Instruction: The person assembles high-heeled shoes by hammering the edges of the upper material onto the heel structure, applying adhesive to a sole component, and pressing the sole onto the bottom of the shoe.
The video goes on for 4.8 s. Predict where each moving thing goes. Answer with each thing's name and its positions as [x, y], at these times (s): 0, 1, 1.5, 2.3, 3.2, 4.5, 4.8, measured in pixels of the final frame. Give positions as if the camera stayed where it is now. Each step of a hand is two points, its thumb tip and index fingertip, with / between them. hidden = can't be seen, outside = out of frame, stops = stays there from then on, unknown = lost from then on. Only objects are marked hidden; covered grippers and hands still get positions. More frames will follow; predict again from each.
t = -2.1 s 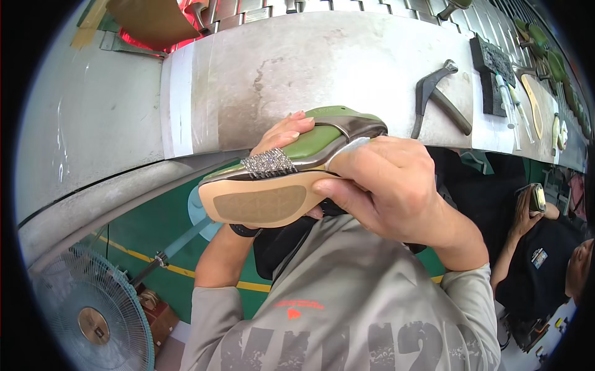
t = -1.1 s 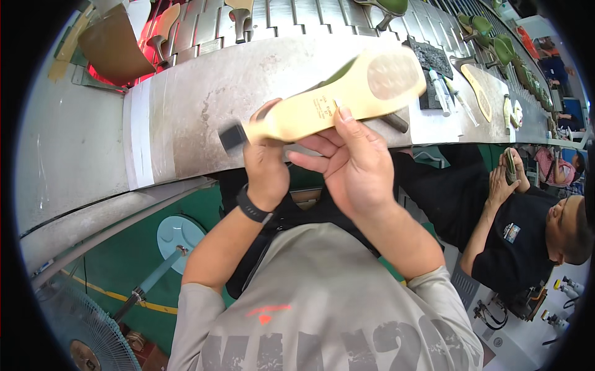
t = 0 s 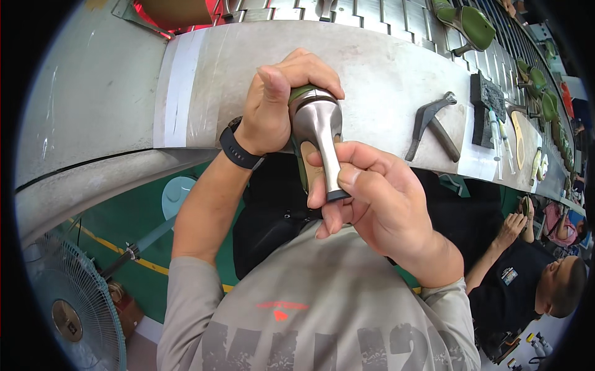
high-heeled shoe on green last: [314, 134] [345, 126] [348, 128] [353, 126] [352, 127] [330, 105] [333, 116]
left hand: [265, 70]/[337, 96] [371, 45]/[370, 56] [380, 43]/[367, 58] [382, 45]/[371, 57] [378, 37]/[375, 44] [313, 97]/[293, 59] [318, 147]/[324, 98]
right hand: [342, 165]/[315, 160] [363, 77]/[393, 105] [373, 91]/[393, 99] [354, 89]/[367, 93] [355, 104]/[374, 117] [344, 118]/[361, 77] [351, 126]/[363, 72]

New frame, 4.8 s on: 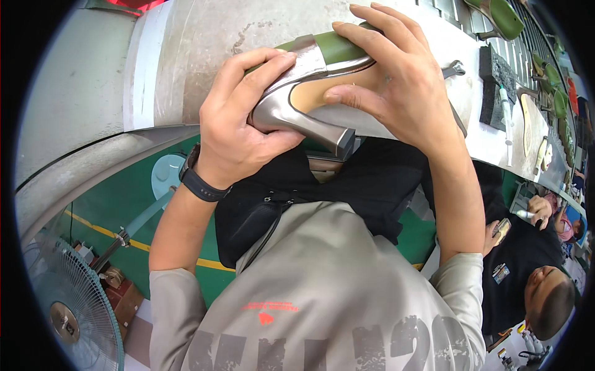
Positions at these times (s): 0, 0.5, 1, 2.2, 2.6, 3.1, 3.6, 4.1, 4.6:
high-heeled shoe on green last: [311, 79] [315, 76] [319, 72] [328, 61] [330, 65] [337, 68] [343, 65] [338, 72] [349, 63]
cobbler's hammer: [452, 74] [452, 74] [452, 74] [452, 74] [452, 74] [452, 74] [452, 74] [439, 153] [394, 135]
left hand: [295, 118]/[298, 56] [302, 105]/[302, 49] [305, 110]/[305, 58] [319, 113]/[326, 59] [319, 114]/[327, 65] [340, 87]/[338, 32] [341, 82]/[340, 30] [354, 56]/[351, 31] [355, 59]/[353, 37]
right hand: [336, 91]/[349, 25] [322, 86]/[342, 24] [316, 92]/[326, 44] [346, 93]/[338, 35] [352, 86]/[332, 35] [376, 85]/[369, 24] [405, 80]/[429, 41] [416, 125]/[429, 96] [367, 120]/[381, 95]

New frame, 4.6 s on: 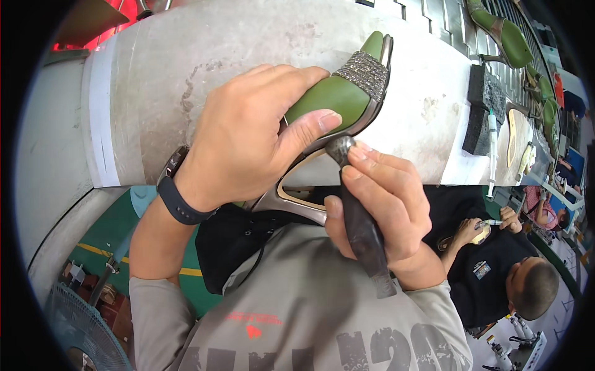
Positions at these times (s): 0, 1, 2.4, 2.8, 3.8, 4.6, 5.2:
high-heeled shoe on green last: [316, 116] [314, 123] [352, 113] [355, 106] [344, 116] [393, 225] [313, 213]
cobbler's hammer: [363, 221] [336, 236] [472, 117] [442, 180] [459, 143] [499, 206] [498, 318]
left hand: [323, 113]/[321, 77] [326, 108]/[321, 74] [347, 133]/[377, 38] [349, 133]/[387, 38] [341, 143]/[350, 59] [421, 214]/[531, 147] [379, 233]/[447, 241]
right hand: [336, 185]/[352, 166] [319, 187]/[328, 172] [464, 93]/[449, 72] [402, 155]/[413, 129] [425, 126]/[426, 100] [493, 190]/[495, 151] [455, 356]/[477, 289]

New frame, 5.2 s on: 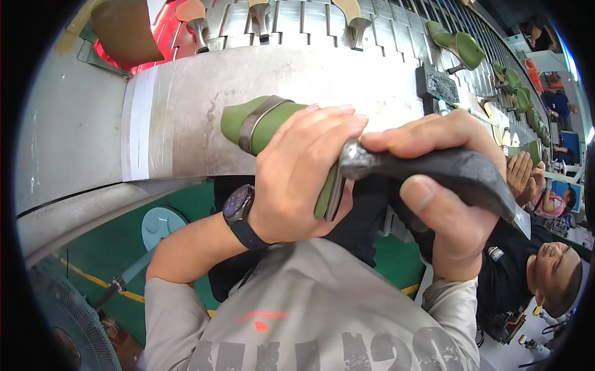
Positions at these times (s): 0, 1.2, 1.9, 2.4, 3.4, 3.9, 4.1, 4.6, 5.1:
high-heeled shoe on green last: [284, 134] [255, 130] [254, 130] [255, 126] [257, 130] [262, 137] stops
cobbler's hammer: [442, 169] [365, 161] [367, 172] [364, 195] [395, 150] [354, 115] [334, 93] [335, 93] [321, 81]
left hand: [339, 169]/[356, 123] [304, 167]/[283, 141] [288, 160]/[285, 145] [289, 155]/[286, 140] [302, 169]/[285, 145] [301, 170]/[289, 153] [291, 168]/[289, 151] [276, 169]/[240, 94] [280, 159]/[240, 94]
right hand: [405, 193]/[397, 146] [330, 158]/[324, 141] [329, 172]/[323, 148] [323, 196]/[319, 176] [403, 124]/[385, 113] [337, 68]/[323, 86] [328, 54]/[308, 67] [311, 51]/[297, 70] [297, 37]/[286, 60]

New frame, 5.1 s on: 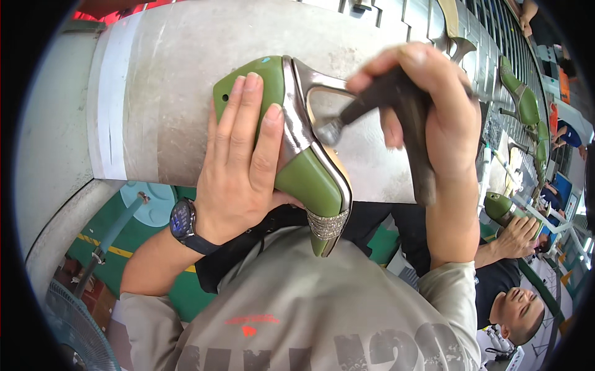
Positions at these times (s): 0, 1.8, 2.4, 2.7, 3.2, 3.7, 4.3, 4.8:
high-heeled shoe on green last: [296, 148] [305, 137] [502, 29] [461, 5] [478, 28] stops
cobbler's hammer: [395, 97] [429, 150] stops
tan sole with metallic heel: hidden outside outside outside outside [394, 18] [404, 32] [409, 87]
soleless shoe upper on green last: hidden hidden outside outside outside hidden outside [236, 85]
left hand: [311, 184]/[283, 97] [330, 205]/[375, 166] [321, 170]/[319, 140] [321, 176]/[324, 158] outside unknown
right hand: [418, 45]/[376, 64] [406, 209]/[431, 189] [502, 37]/[501, 33] [467, 12]/[486, 10] [413, 2]/[427, 19] [389, 86]/[395, 46] [365, 60]/[378, 57] [355, 144]/[387, 123]

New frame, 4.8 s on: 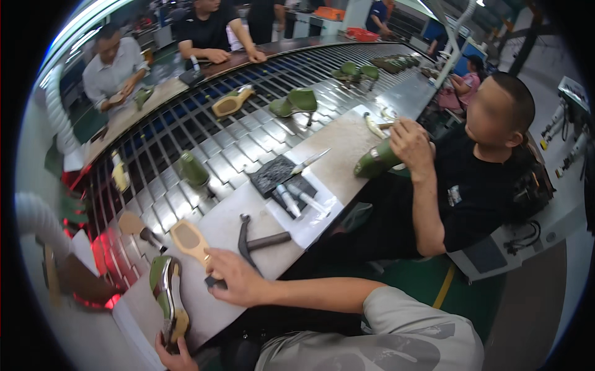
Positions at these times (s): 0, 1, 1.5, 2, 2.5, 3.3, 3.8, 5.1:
tan sole with metallic heel: [197, 249] [196, 270] [221, 279] [202, 270] [211, 318] stops
soleless shoe upper on green last: [170, 301] [194, 315] [192, 320] [193, 318] [162, 340] [170, 312] [173, 327] [178, 332]
left hand: [181, 335]/[162, 327] [225, 336]/[215, 328] [230, 338]/[199, 329] [223, 336]/[207, 326] [157, 330]/[151, 314] [178, 318]/[153, 284] [177, 330]/[162, 293] [195, 332]/[163, 312]
right hand: [213, 285]/[211, 266] [199, 257]/[217, 274] [262, 292]/[260, 290] [234, 281]/[229, 271] [204, 328]/[187, 298] [198, 304]/[188, 292] [203, 319]/[204, 312] [209, 314]/[210, 315]

